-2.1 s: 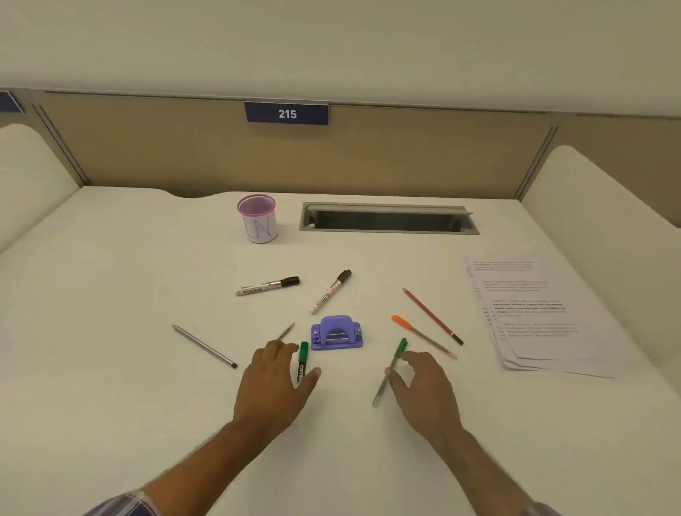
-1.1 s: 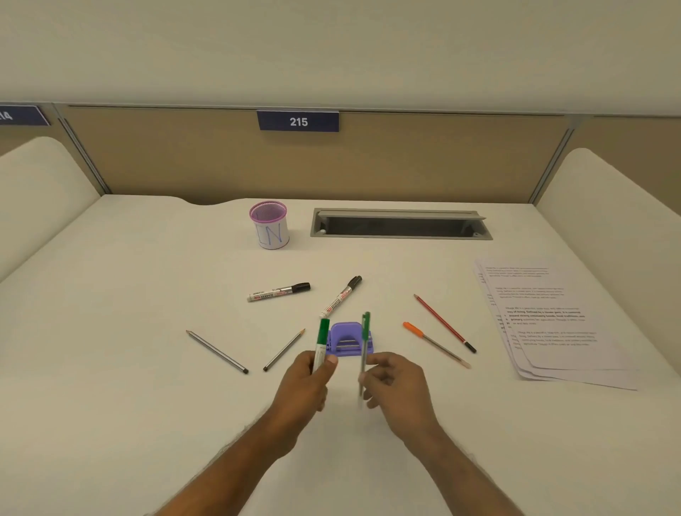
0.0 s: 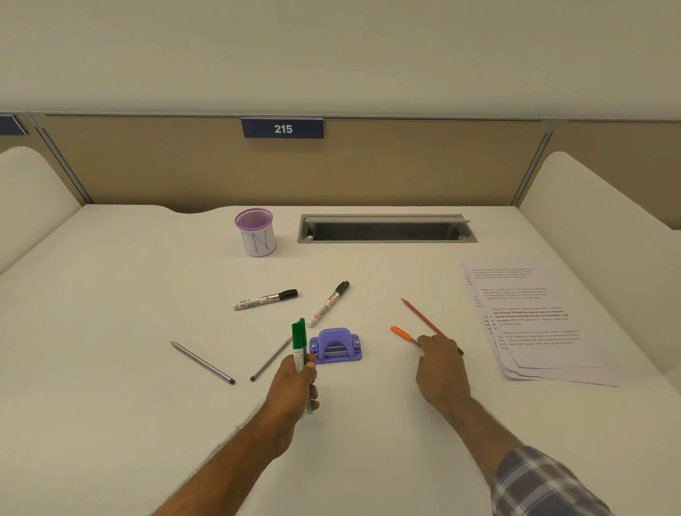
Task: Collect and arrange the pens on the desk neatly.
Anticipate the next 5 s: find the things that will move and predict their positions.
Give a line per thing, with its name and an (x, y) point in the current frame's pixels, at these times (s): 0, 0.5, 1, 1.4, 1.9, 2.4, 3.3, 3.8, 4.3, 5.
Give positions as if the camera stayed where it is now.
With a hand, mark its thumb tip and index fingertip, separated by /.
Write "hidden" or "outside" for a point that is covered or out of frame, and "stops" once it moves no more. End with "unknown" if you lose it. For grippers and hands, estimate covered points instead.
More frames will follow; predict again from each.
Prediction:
green-capped marker: (300, 362) (304, 362) (310, 362) (284, 364) (211, 363) (178, 363) (203, 355) (150, 327) (133, 315) (135, 315)
green pen: (305, 362) (310, 360) (319, 361) (291, 364) (218, 360) (184, 360) (212, 353) (160, 326) (150, 322) (139, 317)
orange pen: (415, 342) (380, 340) (327, 359) (294, 361) (220, 358) (186, 358) (217, 350) (165, 325) (142, 312) (146, 318)
silver striped pencil: (202, 362) (202, 362) (202, 362) (202, 362) (202, 362) (231, 373) (231, 348) (188, 325) (164, 312) (176, 318)
left hand: (310, 364)/(317, 359) (317, 356)/(322, 364) (326, 361)/(336, 356) (299, 365)/(303, 360) (230, 361)/(226, 356) (193, 358)/(191, 355) (221, 358)/(223, 350) (166, 332)/(164, 327) (143, 317)/(145, 316) (143, 311)/(135, 310)
right hand: (426, 352)/(418, 335) (388, 352)/(381, 341) (325, 362)/(324, 356) (305, 365)/(300, 361) (260, 356)/(252, 353) (224, 374)/(223, 372) (223, 368)/(218, 359) (164, 343)/(159, 335) (139, 326)/(133, 318) (155, 325)/(168, 314)

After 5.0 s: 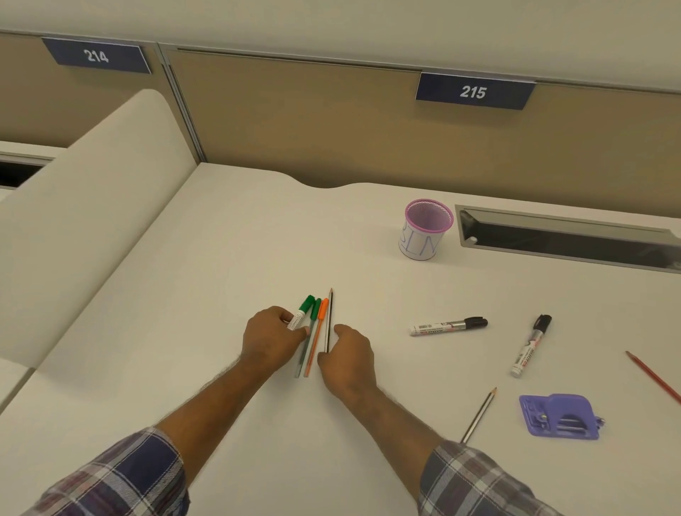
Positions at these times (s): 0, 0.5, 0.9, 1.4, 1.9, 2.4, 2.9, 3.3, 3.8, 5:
green-capped marker: (294, 325) (296, 344) (299, 336) (300, 332) stops
black-capped white marker: (448, 326) (448, 326) (448, 326) (448, 326) (448, 326) (448, 326) (448, 326) (447, 331) (427, 341) (284, 327)
black-capped white marker: (530, 345) (530, 345) (530, 345) (530, 345) (530, 345) (530, 345) (530, 345) (547, 324) (519, 340) (336, 350)
left hand: (307, 323)/(292, 318) (301, 343)/(288, 319) (301, 380)/(296, 327) (300, 374)/(295, 327) (300, 372)/(295, 327) (313, 374)/(294, 318) (425, 342)/(429, 325) (445, 347)/(445, 334) (415, 353)/(414, 358) (288, 339)/(280, 330)
right hand: (324, 345)/(332, 329) (311, 365)/(323, 343) (303, 374)/(321, 341) (302, 368)/(320, 342) (301, 367)/(318, 328) (325, 367)/(341, 335) (481, 351)/(486, 338) (519, 344)/(528, 328) (517, 340)/(538, 323) (333, 353)/(343, 326)

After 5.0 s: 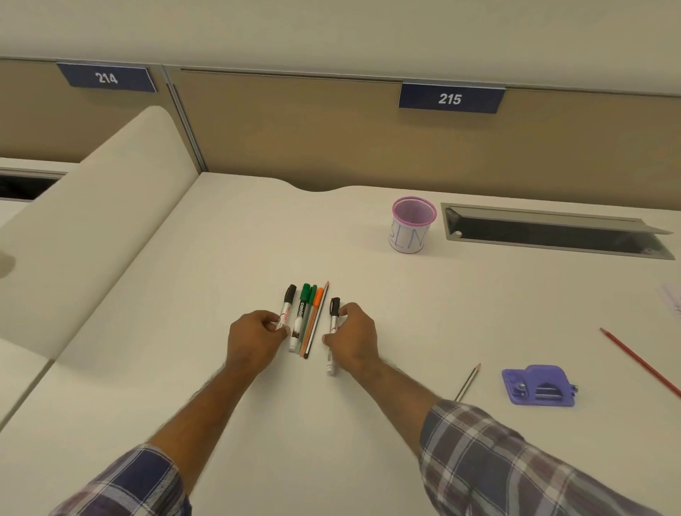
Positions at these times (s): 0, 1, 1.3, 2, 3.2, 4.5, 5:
silver striped pencil: (465, 387) (465, 387) (465, 387) (465, 387) (467, 387) (457, 362) (380, 353)
black-capped white marker: (332, 335) (324, 320) stops
red pencil: (655, 375) (655, 375) (655, 375) (655, 375) (655, 375) (597, 330) (441, 325)
left hand: (287, 326)/(279, 319) (286, 351)/(284, 319) (288, 356)/(285, 317) (291, 353)/(285, 311) (465, 390)/(452, 377) (450, 370)/(455, 373) (376, 361)/(378, 362)
right hand: (329, 337)/(338, 313) (300, 361)/(319, 323) (300, 354)/(325, 317) (305, 354)/(332, 316) (508, 360)/(496, 348) (626, 346)/(616, 333) (463, 341)/(453, 321)

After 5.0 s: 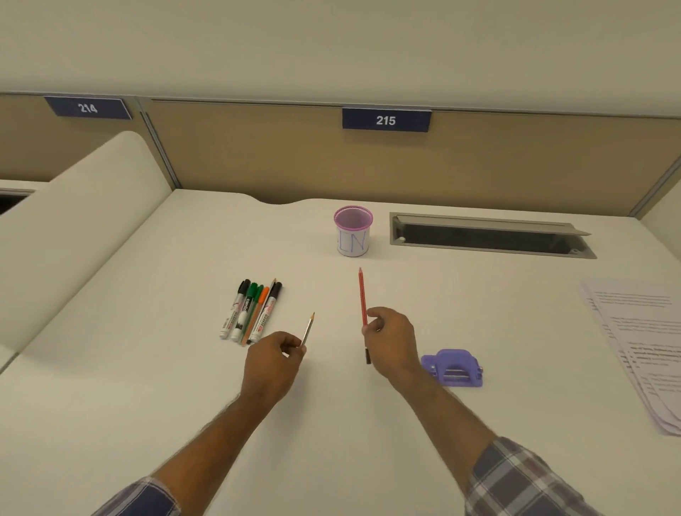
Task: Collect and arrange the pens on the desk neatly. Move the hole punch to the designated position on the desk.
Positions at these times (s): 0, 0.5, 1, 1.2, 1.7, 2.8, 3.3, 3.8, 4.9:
silver striped pencil: (304, 339) (235, 324) (217, 316) (220, 317) (224, 316) stops
red pencil: (364, 315) (295, 325) (281, 314) (275, 314) stops
purple hole punch: (452, 368) (452, 368) (452, 368) (452, 368) (452, 368) (452, 368) (452, 368) (449, 368) (473, 332)
left hand: (300, 346)/(302, 347) (232, 332)/(234, 331) (218, 319)/(219, 320) (215, 316)/(223, 318) (222, 344)/(224, 319) (235, 344)/(228, 314) (311, 363)/(311, 339) (387, 375)/(384, 343) (470, 348)/(454, 326)
right hand: (376, 327)/(371, 310) (297, 333)/(302, 320) (275, 318)/(280, 314) (279, 313)/(274, 314) (249, 344)/(271, 311) (272, 346)/(295, 320) (352, 360)/(360, 345) (449, 383)/(466, 343) (482, 337)/(491, 318)

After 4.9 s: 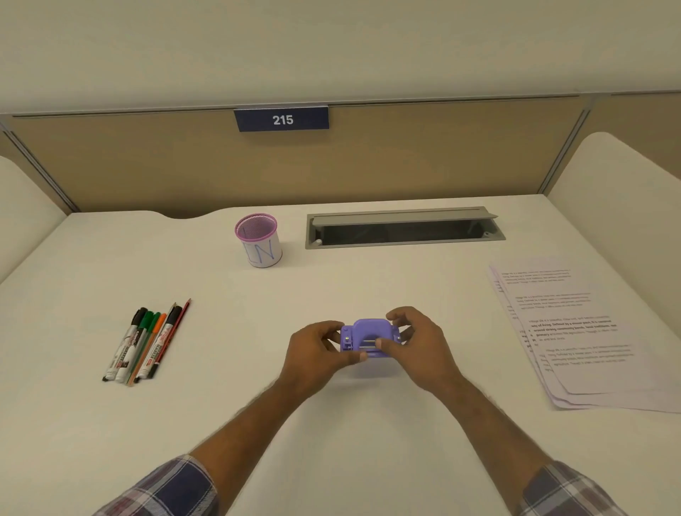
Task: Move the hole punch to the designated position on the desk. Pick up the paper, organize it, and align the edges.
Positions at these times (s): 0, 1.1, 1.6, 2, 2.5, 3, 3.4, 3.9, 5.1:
purple hole punch: (370, 337) (348, 252) (354, 248) stops
stack of printed papers: (570, 332) (570, 332) (570, 332) (570, 332) (570, 332) (565, 338) (517, 353) (499, 352) (428, 290)
left hand: (366, 355)/(351, 334) (338, 259)/(330, 257) (346, 259)/(339, 249) (353, 257)/(340, 242) (403, 338)/(397, 311) (412, 367)/(406, 341) (462, 371)/(440, 347) (488, 376)/(483, 378) (390, 352)/(390, 330)
right hand: (378, 341)/(387, 319) (359, 261)/(362, 248) (364, 257)/(369, 244) (360, 260)/(376, 241) (453, 331)/(462, 311) (507, 365)/(534, 355) (509, 383)/(494, 364) (498, 389)/(480, 369) (493, 322)/(485, 306)

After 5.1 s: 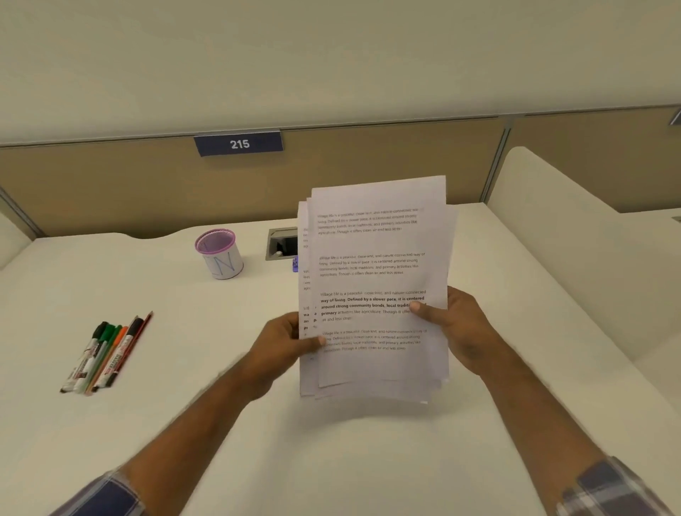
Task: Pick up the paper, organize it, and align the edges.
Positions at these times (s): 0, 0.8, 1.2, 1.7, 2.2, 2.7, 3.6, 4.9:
stack of printed papers: (373, 289) (356, 310) (350, 303) (348, 309) (318, 273) (319, 276) (332, 299) (342, 313)
left hand: (326, 339)/(328, 321) (280, 297)/(289, 283) (293, 285)/(297, 278) (307, 303)/(306, 285) (271, 270)/(267, 257) (256, 289)/(246, 268) (242, 296)/(250, 285) (272, 331)/(268, 321)
right hand: (410, 306)/(407, 294) (370, 309)/(370, 287) (383, 294)/(380, 278) (386, 312)/(383, 300) (394, 316)/(405, 298) (381, 309)/(377, 291) (400, 300)/(395, 290) (399, 323)/(398, 315)

